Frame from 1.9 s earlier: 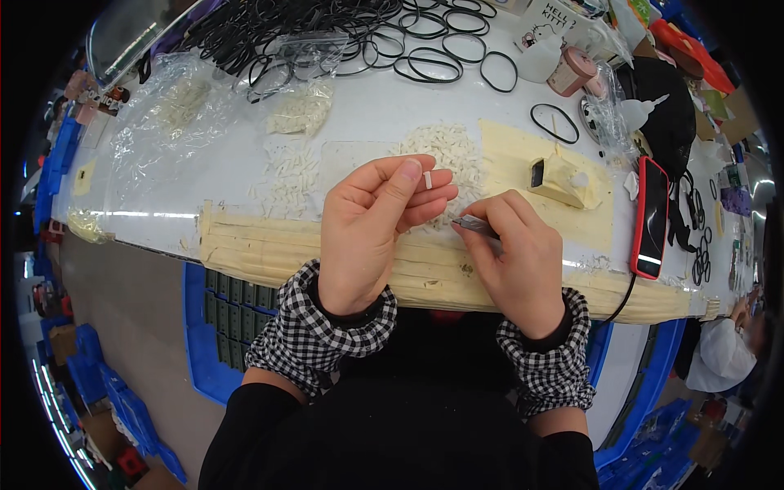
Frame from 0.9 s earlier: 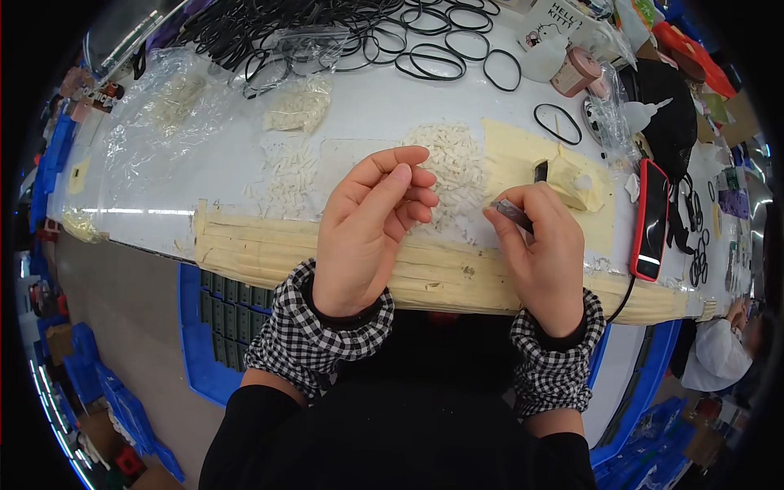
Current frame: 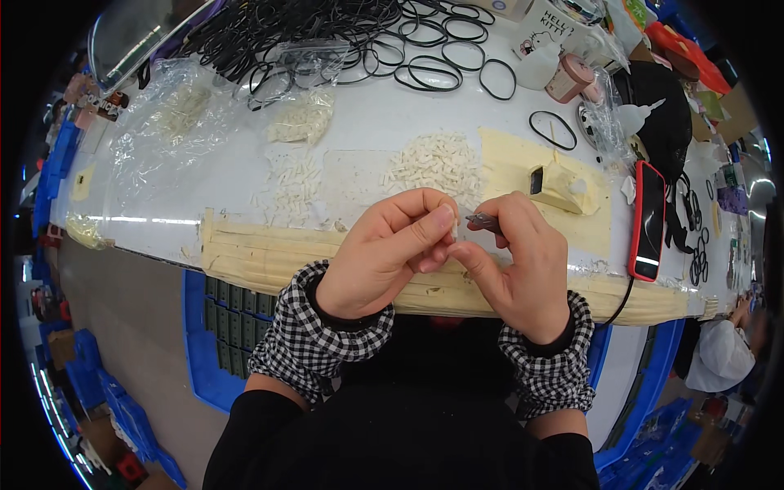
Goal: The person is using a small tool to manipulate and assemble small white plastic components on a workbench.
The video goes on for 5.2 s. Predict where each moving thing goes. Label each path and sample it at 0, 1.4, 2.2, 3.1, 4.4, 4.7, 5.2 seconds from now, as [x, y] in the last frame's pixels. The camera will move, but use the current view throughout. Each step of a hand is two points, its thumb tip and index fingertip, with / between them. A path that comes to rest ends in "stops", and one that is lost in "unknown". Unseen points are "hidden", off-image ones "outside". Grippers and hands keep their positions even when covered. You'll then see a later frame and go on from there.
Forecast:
small gray metal blade tool: [484, 222] [475, 231] [497, 226] [481, 233] [449, 235] [488, 220] [519, 260]
left hand: [441, 205]/[454, 222] [441, 214]/[449, 226] [418, 191]/[443, 187] [446, 209]/[456, 227] [365, 169]/[393, 161] [429, 195]/[449, 191] [445, 212]/[458, 234]
right hand: [451, 243]/[484, 227] [450, 244]/[487, 241] [506, 235]/[509, 222] [451, 249]/[490, 241] [460, 242]/[458, 228] [482, 222]/[484, 206] [461, 238]/[489, 233]

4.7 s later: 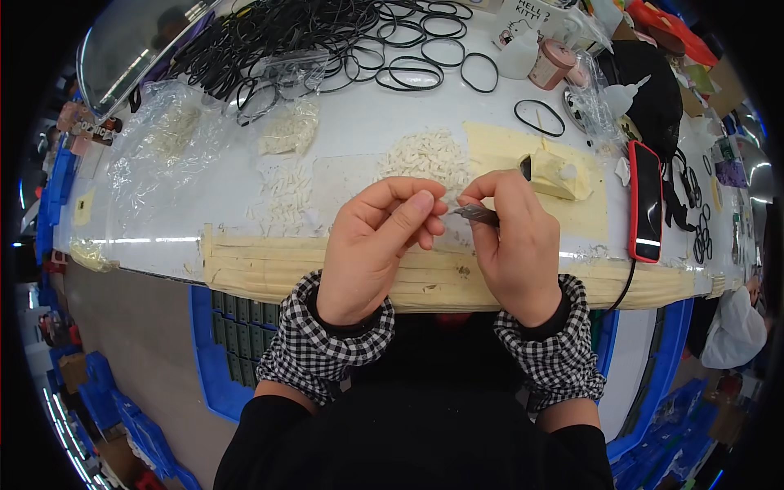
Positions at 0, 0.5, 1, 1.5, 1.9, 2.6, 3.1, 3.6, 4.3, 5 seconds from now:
small gray metal blade tool: [478, 214] [508, 251] [492, 240] [472, 236] [483, 232] [495, 213] [492, 239] [466, 227] [503, 249] [471, 221]
small white plastic piece: hidden [459, 225] [447, 238] [449, 241] [445, 234] hidden hidden hidden hidden hidden
left hand: [415, 194]/[435, 188] [431, 210]/[447, 231] [435, 220]/[447, 237] [437, 222]/[448, 237] [430, 214]/[442, 229] [422, 201]/[444, 191] [429, 207]/[441, 215] [426, 207]/[442, 222] [432, 216]/[452, 221] [426, 213]/[430, 221]
right hand: [472, 216]/[472, 200] [448, 234]/[476, 226] [444, 264]/[475, 235] [446, 257]/[485, 239] [461, 245]/[493, 236] [481, 213]/[485, 203] [457, 229]/[469, 218] [439, 245]/[476, 232] [465, 230]/[455, 207] [439, 237]/[478, 227]

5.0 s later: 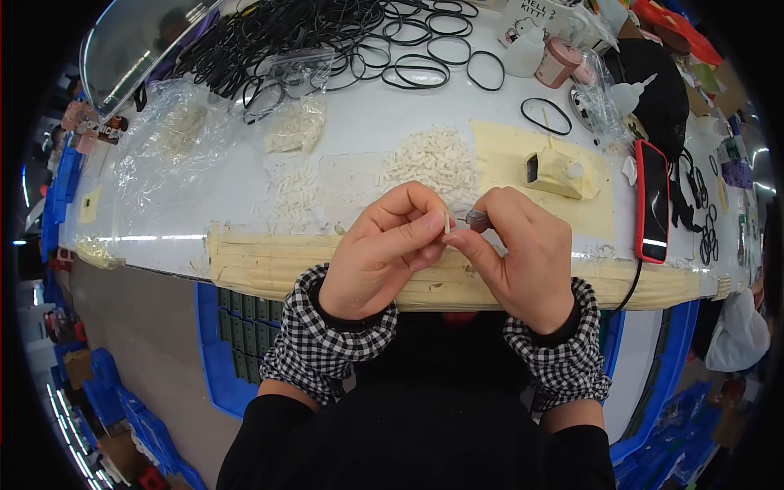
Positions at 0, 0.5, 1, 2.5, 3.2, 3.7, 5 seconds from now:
small gray metal blade tool: [477, 219] [470, 228] [449, 230] [472, 222] [475, 222] [466, 231] [515, 246]
small white plastic piece: hidden hidden hidden [440, 227] [436, 222] [397, 193] hidden
left hand: [431, 211]/[436, 219] [432, 213]/[435, 221] [363, 186]/[378, 172] [428, 201]/[435, 220] [420, 197]/[430, 218] [376, 174]/[400, 186] [438, 209]/[450, 217]
right hand: [444, 235]/[484, 225] [444, 243]/[484, 235] [451, 238]/[455, 225] [444, 239]/[482, 226] [449, 232]/[475, 220] [487, 239]/[463, 203] [469, 225]/[475, 215]

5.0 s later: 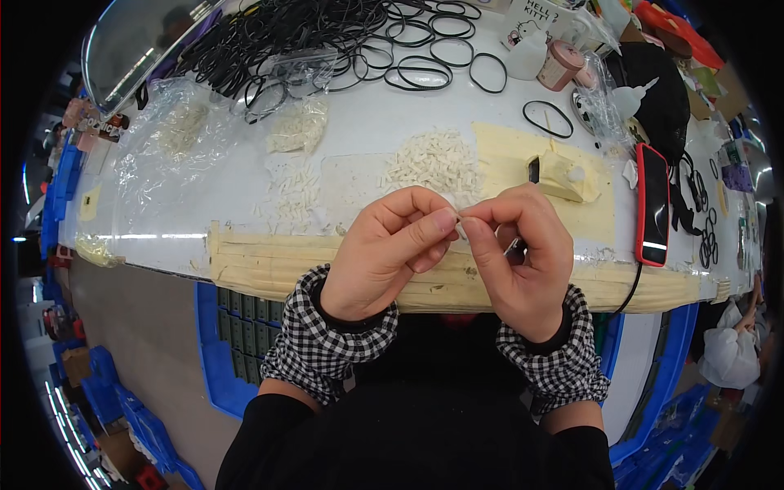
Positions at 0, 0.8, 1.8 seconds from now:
small gray metal blade tool: [517, 249] [472, 229] [510, 213]
small white plastic piece: [461, 229] [450, 232] [441, 217]
right hand: [471, 227]/[477, 217] [447, 245]/[486, 234] [480, 225]/[508, 220]

